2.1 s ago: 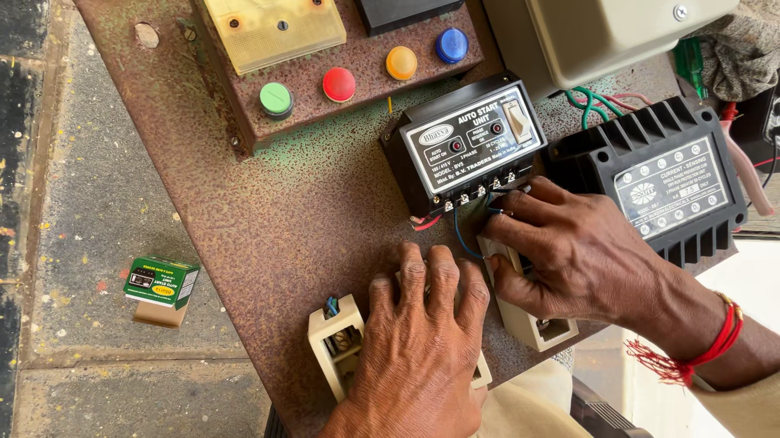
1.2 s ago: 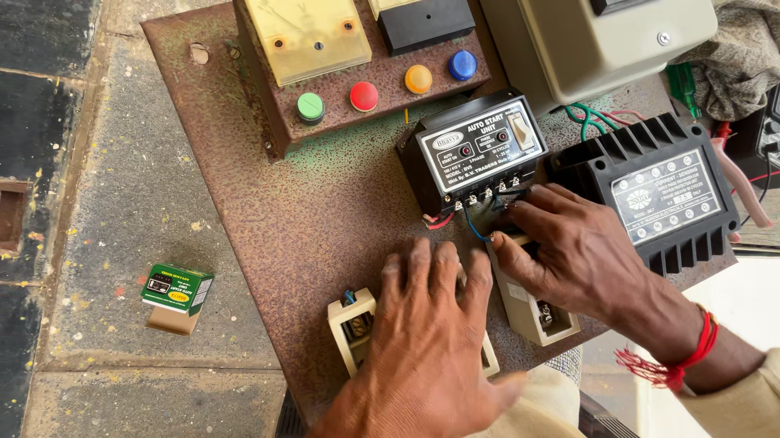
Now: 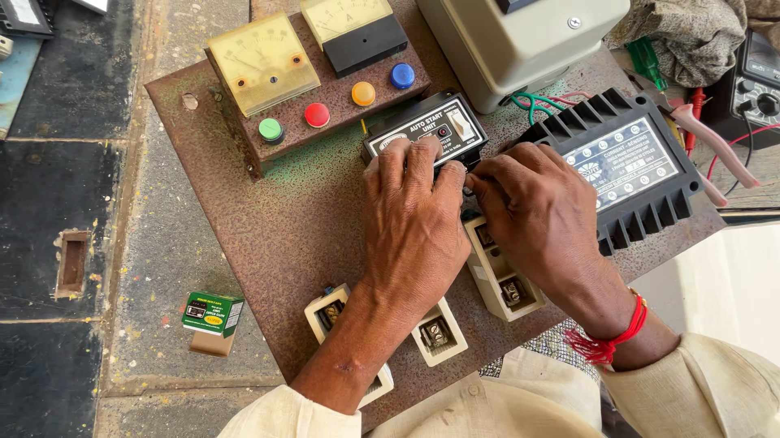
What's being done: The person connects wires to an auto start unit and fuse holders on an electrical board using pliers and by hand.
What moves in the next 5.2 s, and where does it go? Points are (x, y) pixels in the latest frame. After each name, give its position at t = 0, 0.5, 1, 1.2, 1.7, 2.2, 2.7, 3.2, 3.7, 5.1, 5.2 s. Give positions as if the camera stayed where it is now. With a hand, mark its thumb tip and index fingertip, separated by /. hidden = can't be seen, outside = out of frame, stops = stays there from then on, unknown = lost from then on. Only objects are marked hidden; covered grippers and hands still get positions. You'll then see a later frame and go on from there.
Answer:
pliers with pink handles: (692, 130) (692, 130) (684, 99) (688, 96) (716, 132) (759, 186) (564, 250) (552, 241) (549, 236) (641, 228) (624, 246)
left hand: (449, 194)/(452, 177) (451, 196)/(464, 175) (453, 199)/(458, 192) (444, 197)/(450, 189) (454, 194)/(453, 186) (456, 190)/(458, 179) (458, 195)/(460, 183) (467, 188)/(463, 181) (467, 190)/(470, 179) (473, 190)/(475, 173) (475, 189)/(478, 172)
right hand: (478, 185)/(482, 173) (483, 205)/(487, 172) (695, 122)/(709, 120) (714, 108)/(722, 122) outside (688, 263)/(668, 225) (577, 316)/(587, 246) (569, 308)/(599, 238) (575, 306)/(580, 277) (704, 298)/(594, 238) (636, 311)/(570, 254)

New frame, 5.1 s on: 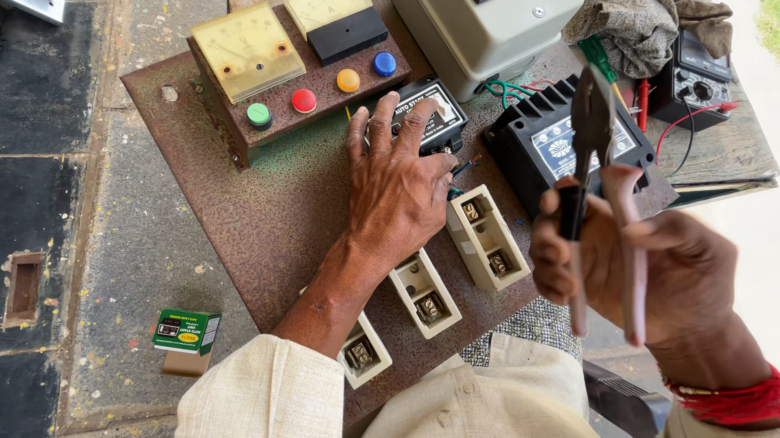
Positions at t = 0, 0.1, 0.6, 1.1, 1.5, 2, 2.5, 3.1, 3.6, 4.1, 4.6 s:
pliers with pink handles: (597, 195) (585, 218) (574, 234) (565, 237) (541, 217) (509, 206) (501, 213) (500, 212) (508, 209) (511, 203) (509, 197)
blue wire with bare copper tip: (463, 167) (464, 168) (466, 162) (469, 156) stops
left hand: (451, 181)/(453, 166) (453, 181)/(455, 165) (471, 157)/(474, 165) (482, 139)/(473, 145) (438, 176)/(437, 167) (444, 215)/(440, 181) (434, 244)/(445, 185) (440, 251)/(451, 195) stops
right hand: (652, 243)/(559, 208) (600, 269)/(541, 231) (563, 278)/(551, 246) (558, 279)/(549, 258) (545, 266)/(551, 257) (523, 249)/(534, 232) (512, 244)/(524, 230) (515, 244)/(530, 205) (523, 234)/(532, 204) (546, 231)/(549, 188) (555, 223)/(537, 172)

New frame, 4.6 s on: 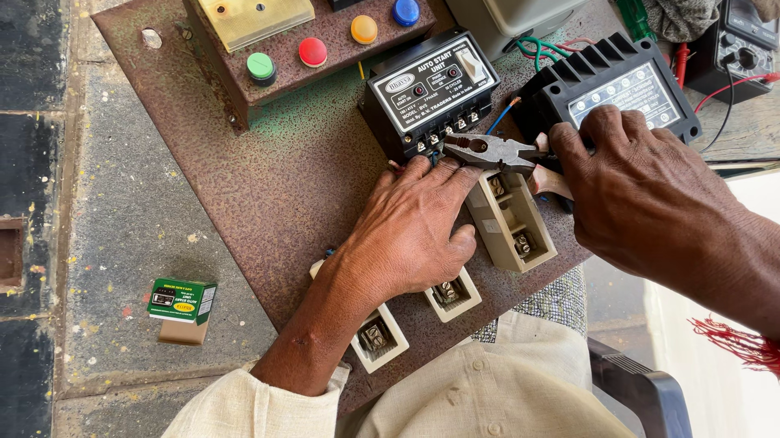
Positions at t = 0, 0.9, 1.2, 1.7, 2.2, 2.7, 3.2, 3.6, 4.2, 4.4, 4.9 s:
pliers with pink handles: (540, 164) (525, 145) (520, 149) (518, 152) (514, 147) (518, 144) (519, 153) (521, 151) (546, 124) (556, 131) (579, 143)
left hand: (464, 232)/(474, 167) (462, 175)/(471, 134) (466, 182)/(463, 150) (473, 178)/(465, 140) (479, 175)/(466, 140) (483, 177)/(469, 144) (476, 184)/(466, 145) (483, 172)/(473, 139) (459, 154)/(459, 127) (466, 160)/(462, 139) (472, 154)/(464, 150)
right hand: (592, 195)/(574, 135) (547, 168)/(532, 97) (532, 164)/(526, 100) (520, 170)/(530, 103) (531, 169)/(525, 102) (533, 167)/(519, 98) (515, 161)/(517, 112) (528, 160)/(528, 116) (557, 141)/(551, 103) (559, 150)/(546, 94) (585, 165)/(587, 102)

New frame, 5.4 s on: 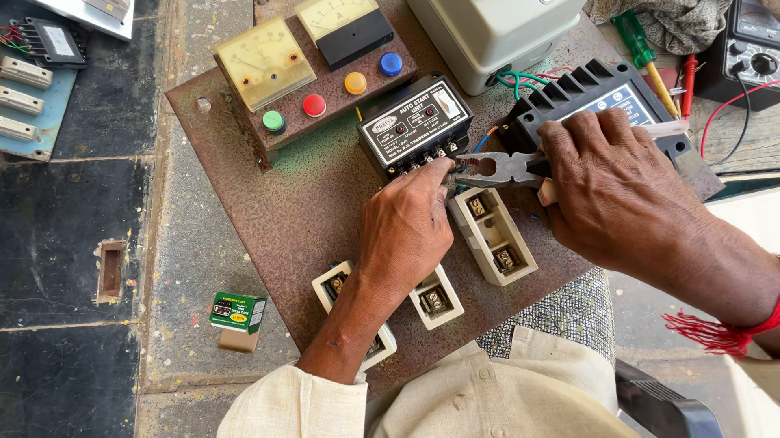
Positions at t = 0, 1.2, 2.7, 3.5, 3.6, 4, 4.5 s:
pliers with pink handles: (546, 172) (519, 180) (590, 165) (528, 168) (526, 168) (514, 175) (513, 175)
left hand: (441, 190)/(446, 160) (443, 198)/(441, 172) (437, 169)/(437, 161) (440, 176)/(439, 163) (439, 182)/(435, 161) (444, 195)/(434, 152) (444, 192)/(435, 156)
right hand: (552, 192)/(554, 127) (515, 197)/(508, 152) (572, 189)/(578, 157) (523, 186)/(529, 128) (524, 187)/(526, 130) (513, 194)/(514, 130) (505, 193)/(507, 136)

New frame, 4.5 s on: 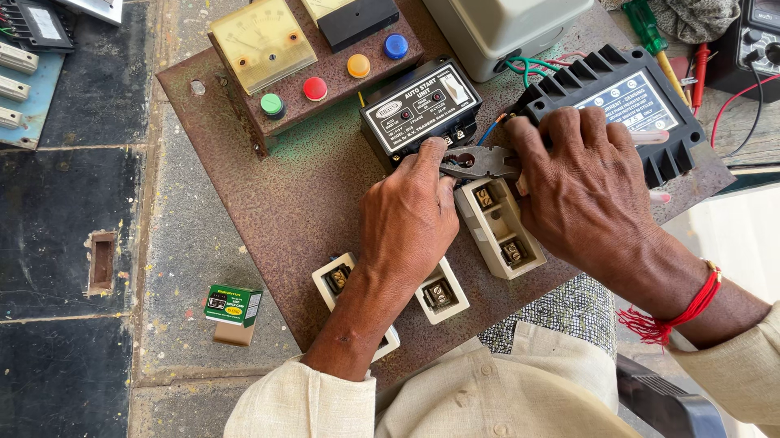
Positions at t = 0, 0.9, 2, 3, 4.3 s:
pliers with pink handles: (524, 163) (526, 164) (551, 79) (572, 147) (527, 157)
left hand: (451, 181)/(442, 144) (467, 187)/(450, 150) (484, 171)/(474, 165) (447, 164)/(463, 145) (444, 189)/(471, 150)
right hand: (515, 183)/(518, 122) (514, 181)/(512, 144) (530, 163)/(524, 114) (569, 171)/(548, 116) (512, 175)/(516, 129)

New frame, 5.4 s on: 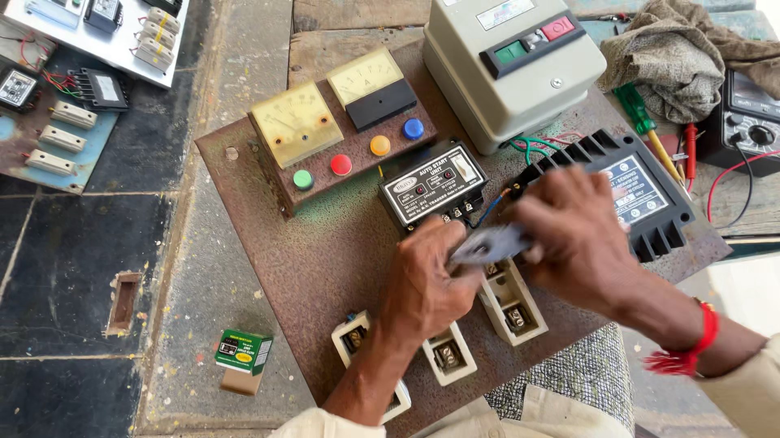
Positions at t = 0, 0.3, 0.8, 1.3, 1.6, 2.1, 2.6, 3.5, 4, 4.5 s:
pliers with pink handles: (531, 236) (554, 207) (698, 137) (645, 115) (654, 133) stops
blue wire with bare copper tip: (492, 206) (492, 206) (492, 206) (492, 206) (492, 206) (493, 216) (482, 219) (488, 218) (488, 222) (483, 227)
short blue wire: hidden (467, 240) (457, 235) (448, 231) (448, 228) (469, 233) (461, 228) (449, 247) (450, 248) (468, 233)
left hand: (493, 257)/(468, 243) (474, 260)/(464, 232) (452, 240)/(466, 222) (436, 235)/(442, 223) (438, 230)/(441, 219) (464, 231)/(466, 221) (456, 224)/(460, 209) (441, 236)/(448, 225) (444, 237)/(449, 228) (461, 242)/(469, 217)
right hand: (513, 245)/(506, 211) (551, 224)/(539, 189) (659, 141)/(668, 118) (622, 103)/(626, 101) (647, 95)/(659, 75) (505, 233)/(498, 208) (487, 233)/(493, 218) (507, 202)/(509, 178) (503, 216)/(506, 186) (495, 230)/(501, 222)

